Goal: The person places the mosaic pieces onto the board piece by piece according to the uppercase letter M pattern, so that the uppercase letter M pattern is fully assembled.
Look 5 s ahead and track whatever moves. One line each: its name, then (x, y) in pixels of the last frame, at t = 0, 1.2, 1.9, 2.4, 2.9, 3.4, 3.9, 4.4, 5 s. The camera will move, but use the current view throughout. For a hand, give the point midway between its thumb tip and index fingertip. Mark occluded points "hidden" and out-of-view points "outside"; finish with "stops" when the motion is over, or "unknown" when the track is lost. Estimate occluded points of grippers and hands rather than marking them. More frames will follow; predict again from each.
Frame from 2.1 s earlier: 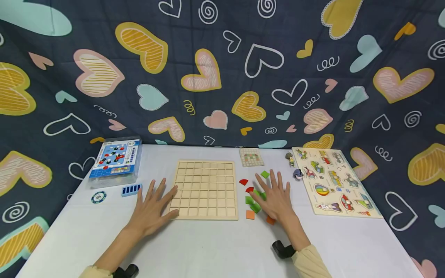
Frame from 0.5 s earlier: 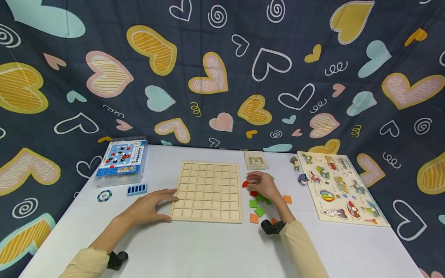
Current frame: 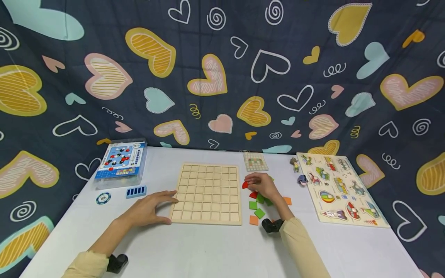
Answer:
red quarter-circle tile: (245, 185) (223, 181) (202, 181) (193, 182) stops
right hand: (244, 183) (223, 179) (201, 180) (193, 180) (191, 181) (199, 179) (231, 177) (257, 177) (270, 179)

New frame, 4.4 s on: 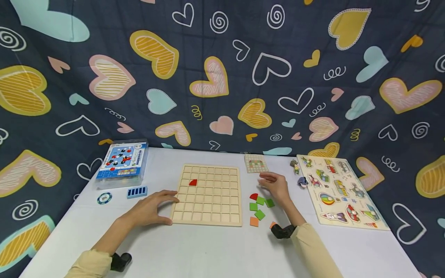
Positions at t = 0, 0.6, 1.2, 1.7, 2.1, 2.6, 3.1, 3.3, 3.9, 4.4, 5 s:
green square tile: (270, 181) (270, 181) (269, 180) (259, 181) (246, 181) (232, 182) (217, 182) (211, 183) (204, 182) stops
right hand: (257, 178) (270, 181) (270, 180) (259, 180) (246, 180) (231, 181) (216, 181) (211, 181) (203, 182) (202, 181) (224, 180)

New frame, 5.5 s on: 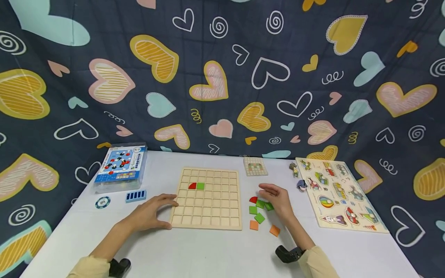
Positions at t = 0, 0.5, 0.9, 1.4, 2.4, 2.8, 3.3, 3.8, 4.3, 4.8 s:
orange square tile: (287, 205) (287, 205) (286, 206) (285, 205) (246, 190) (227, 187) (213, 186) stops
right hand: (257, 189) (284, 203) (285, 205) (285, 205) (245, 190) (226, 187) (212, 185) (209, 185) (212, 184) (235, 184)

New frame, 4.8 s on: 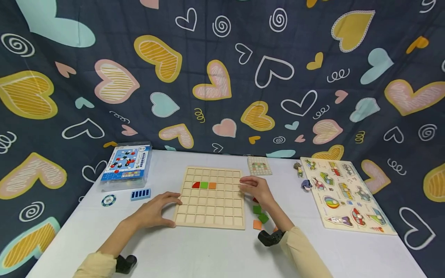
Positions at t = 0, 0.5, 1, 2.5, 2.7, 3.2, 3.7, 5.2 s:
green square tile: (273, 206) (273, 206) (273, 206) (254, 193) (249, 191) (233, 187) (224, 186) (220, 186)
red quarter-circle tile: (255, 200) (255, 200) (255, 200) (255, 200) hidden hidden hidden (256, 191)
right hand: (238, 183) (261, 192) (273, 202) (254, 192) (249, 190) (232, 187) (224, 185) (251, 191)

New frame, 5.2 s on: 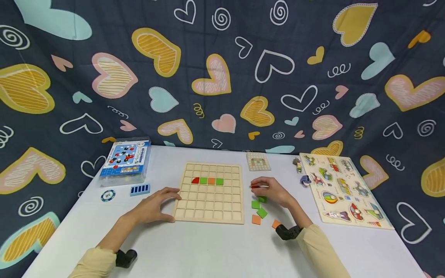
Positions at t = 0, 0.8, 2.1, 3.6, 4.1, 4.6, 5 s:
red quarter-circle tile: (255, 187) (254, 185) (248, 182) (228, 183) stops
right hand: (250, 187) (254, 185) (248, 182) (240, 182) (263, 192) stops

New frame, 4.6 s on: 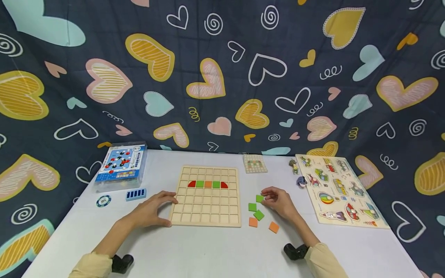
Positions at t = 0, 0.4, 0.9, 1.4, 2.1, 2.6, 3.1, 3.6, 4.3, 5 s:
green square tile: (260, 198) (260, 198) (255, 194) (232, 191) (205, 190) (195, 192) (193, 192) stops
right hand: (259, 198) (261, 196) (256, 192) (233, 190) (205, 188) (195, 190) (192, 190) (191, 189) (235, 192) (274, 219)

